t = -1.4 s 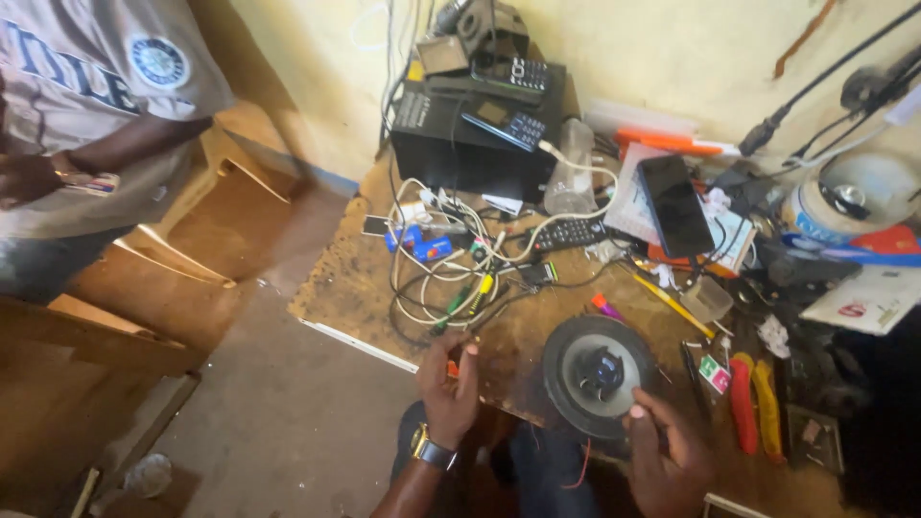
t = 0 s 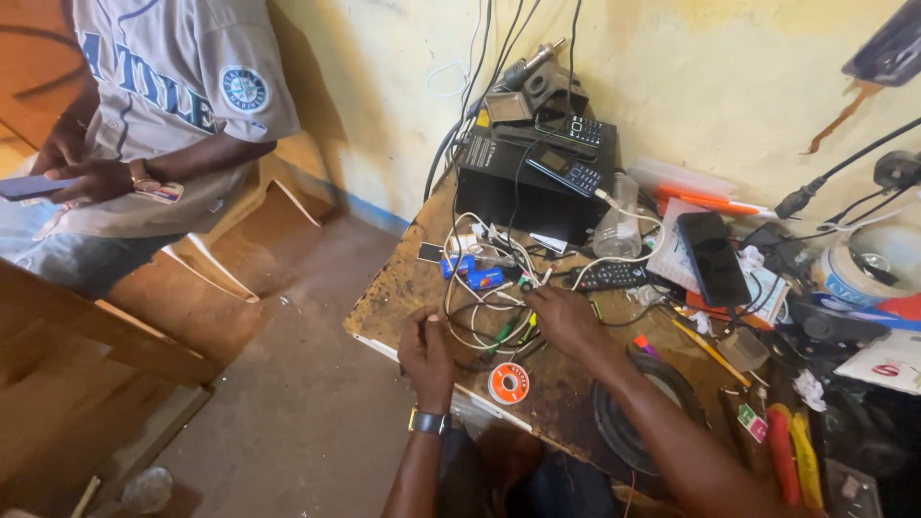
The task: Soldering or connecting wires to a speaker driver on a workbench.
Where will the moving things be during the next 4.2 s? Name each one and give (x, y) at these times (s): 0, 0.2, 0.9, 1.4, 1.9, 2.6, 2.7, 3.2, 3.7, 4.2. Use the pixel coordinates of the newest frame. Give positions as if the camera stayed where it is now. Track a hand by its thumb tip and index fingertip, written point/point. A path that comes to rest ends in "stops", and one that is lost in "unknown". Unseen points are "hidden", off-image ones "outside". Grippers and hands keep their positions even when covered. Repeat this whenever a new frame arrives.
thick black cable with stripped ends: (458, 338) (463, 339) (571, 310) (562, 301) (504, 348) (375, 278) (379, 277) (359, 339) (350, 360) (358, 402)
left hand: (432, 319)/(435, 309) (442, 312)/(435, 301) (496, 330)/(501, 330) (469, 323)/(474, 318) (497, 330)/(509, 323) (443, 313)/(451, 317) (444, 314)/(452, 318) (505, 339)/(518, 352) (501, 336)/(504, 358) (510, 353)/(511, 361)
right hand: (544, 310)/(524, 294) (551, 302)/(537, 289) (681, 262)/(671, 248) (711, 310)/(717, 281) (628, 350)/(656, 286) (509, 361)/(522, 376) (500, 372)/(516, 384) (519, 350)/(515, 365) (522, 369)/(521, 370) (536, 362)/(532, 365)

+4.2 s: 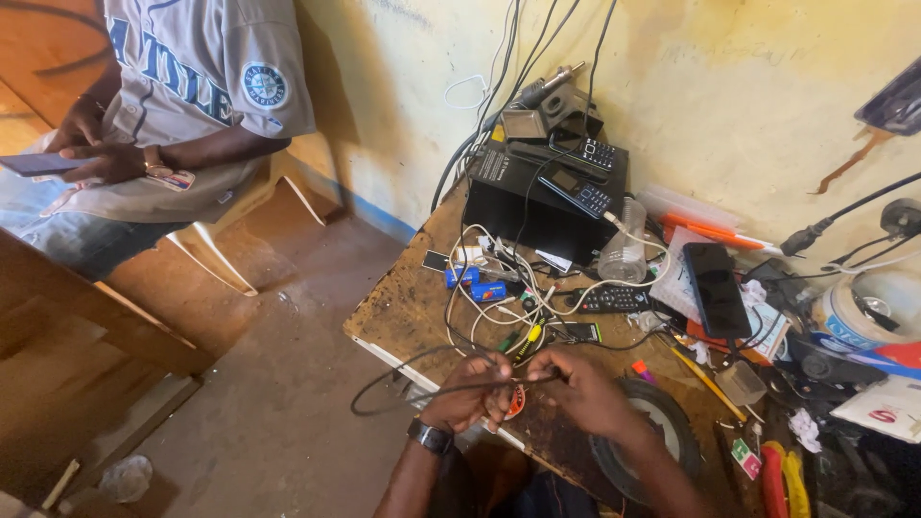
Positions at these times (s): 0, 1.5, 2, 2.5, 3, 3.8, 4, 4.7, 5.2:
thick black cable with stripped ends: (354, 407) (329, 414) (392, 265) (448, 173) (465, 141) (432, 138) (426, 140) (405, 214) (422, 208)
thin black charging cable: (589, 101) (589, 101) (589, 101) (589, 101) (589, 101) (585, 89) (575, 86) (539, 186) (542, 188)
left hand: (511, 370)/(511, 378) (485, 346)/(483, 357) (497, 392)/(491, 396) (465, 376)/(459, 387) (481, 348)/(479, 361) (458, 325)/(463, 339) (455, 324)/(462, 338) (461, 322)/(465, 340) (469, 329)/(474, 340)
right hand: (536, 380)/(532, 383) (497, 360)/(495, 348) (587, 284)/(576, 267) (681, 57)/(714, 91) outside outside outside (577, 148)/(575, 135) (599, 117)/(602, 128)

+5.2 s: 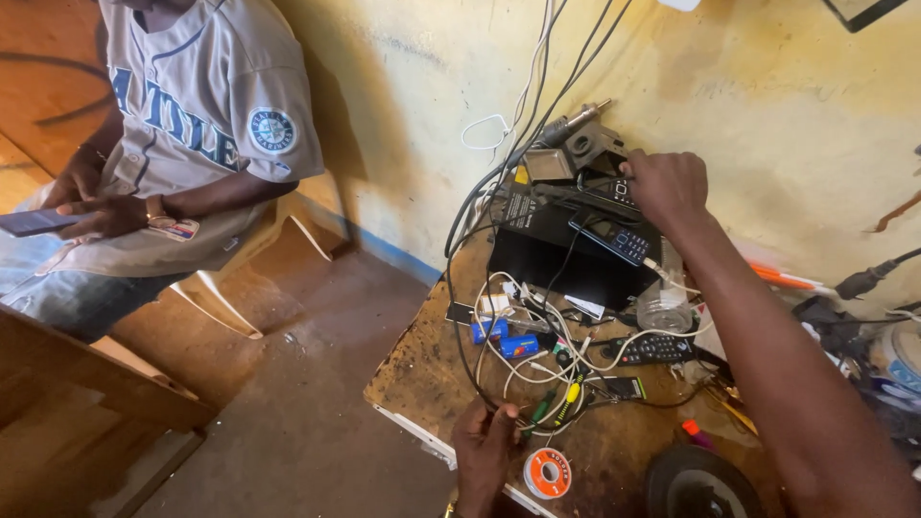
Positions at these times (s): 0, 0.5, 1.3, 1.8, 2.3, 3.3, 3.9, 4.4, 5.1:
round black speaker driver: (702, 492) (702, 492) (702, 492) (702, 492) (702, 492) (672, 475) (623, 464) (653, 469) (652, 465)
thick black cable with stripped ends: (449, 266) (447, 257) (475, 218) (476, 216) (479, 212) (496, 232) (558, 247) (537, 256) (549, 255)
thin black charging cable: (576, 237) (572, 247) (554, 263) stops
left hand: (510, 404)/(516, 416) (507, 402)/(511, 422) (531, 420)/(532, 440) (523, 415)/(525, 433) (524, 415)/(525, 434) (589, 430)/(589, 463) (659, 464)/(653, 481) (654, 468)/(629, 489) (669, 483)/(647, 505)
right hand: (634, 161)/(637, 172) (637, 151)/(644, 152) (673, 40)/(678, 27) (702, 10)/(682, 5) (677, 14)/outside outside/(748, 492) (694, 496)/(695, 467) outside/(685, 504) (666, 504)/(660, 499)

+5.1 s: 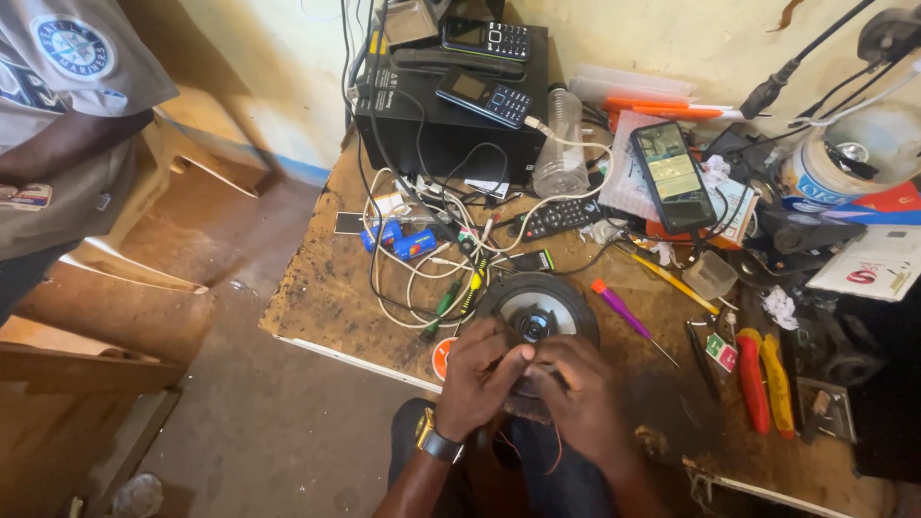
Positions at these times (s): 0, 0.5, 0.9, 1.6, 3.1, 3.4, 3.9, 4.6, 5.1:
thick black cable with stripped ends: (374, 129) (403, 134) (420, 140) (420, 147) (413, 151) (412, 150) (422, 149) (428, 147) (416, 149)
left hand: (527, 346)/(511, 369) (494, 347)/(503, 343) (515, 355)/(512, 344) (504, 353)/(517, 341) (510, 351)/(513, 346) (513, 351)/(516, 344) (513, 346)/(515, 351) stops
right hand: (532, 364)/(529, 361) (550, 356)/(545, 352) (556, 357)/(554, 353) (543, 364)/(545, 357) (534, 351)/(534, 343) (535, 351)/(536, 340) (542, 352)/(542, 351) (547, 346)/(536, 336) (529, 339)/(530, 343)

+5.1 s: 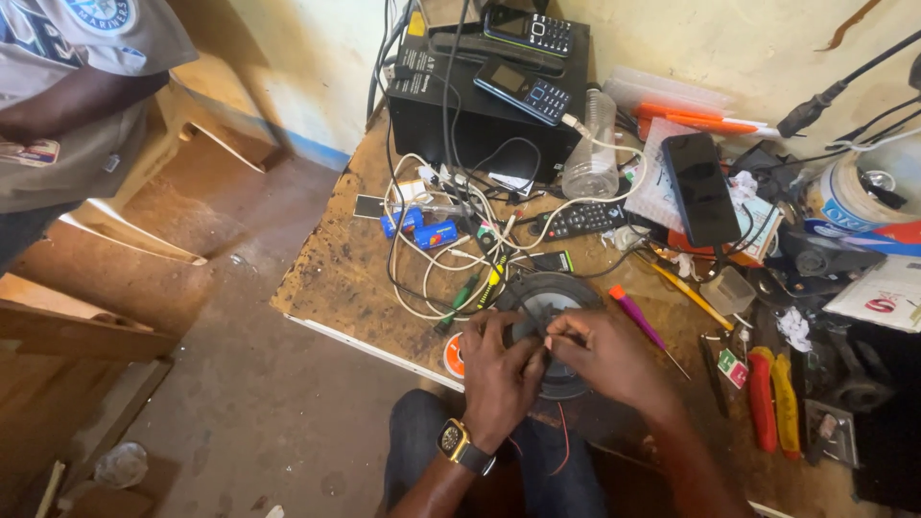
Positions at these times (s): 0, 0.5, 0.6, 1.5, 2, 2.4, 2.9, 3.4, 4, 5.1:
thick black cable with stripped ends: (450, 137) (465, 138) (469, 138) (466, 139) (468, 138) (464, 136) (465, 134) (467, 133) (467, 132) (373, 72)
left hand: (538, 346)/(537, 349) (538, 350)/(537, 350) (541, 350)/(537, 350) (538, 350)/(536, 351) (537, 348)/(534, 354) (536, 348)/(534, 352) (536, 349)/(534, 352) (540, 349)/(535, 352) (539, 351)/(533, 355) (452, 298)/(460, 282)
right hand: (549, 340)/(548, 344) (564, 350)/(562, 340) (565, 350)/(562, 340) (564, 355)/(561, 342) (563, 356)/(561, 342) (561, 356)/(559, 343) (562, 354)/(560, 340) (564, 356)/(563, 338) (559, 353)/(556, 343) (482, 327)/(479, 318)

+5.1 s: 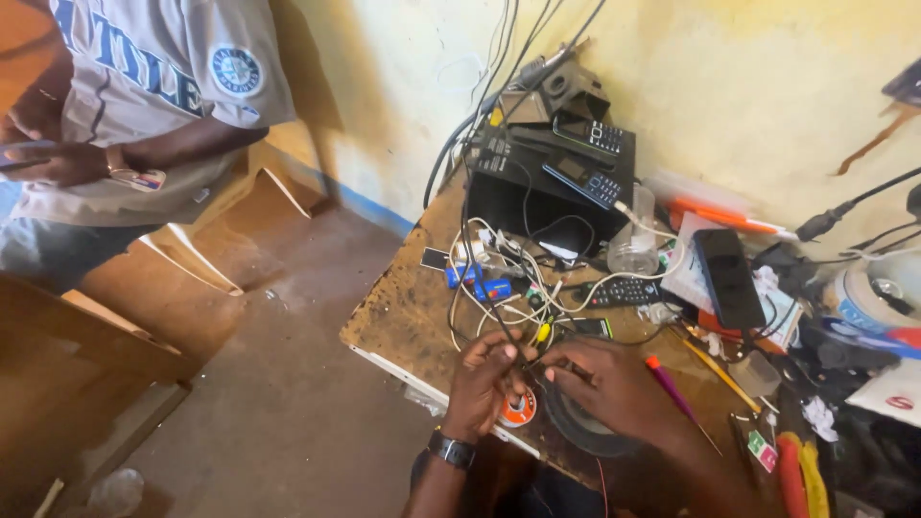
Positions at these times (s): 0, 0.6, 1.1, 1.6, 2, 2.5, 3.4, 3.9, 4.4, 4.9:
thick black cable with stripped ends: (475, 158) (472, 170) (451, 144) (466, 142) (346, 402) (318, 337) (379, 256) (385, 252) (414, 232) (429, 264)
thin black charging cable: (530, 227) (530, 227) (530, 227) (530, 227) (530, 227) (535, 231) (608, 105) (601, 105) (603, 83) (606, 48)
left hand: (514, 347)/(519, 334) (509, 348)/(512, 332) (502, 346)/(492, 327) (497, 342)/(487, 338) (485, 331)/(492, 312) (489, 337)/(499, 345) (490, 349)/(492, 356) (491, 349)/(490, 352) (491, 345)/(488, 346) (494, 349)/(475, 350)

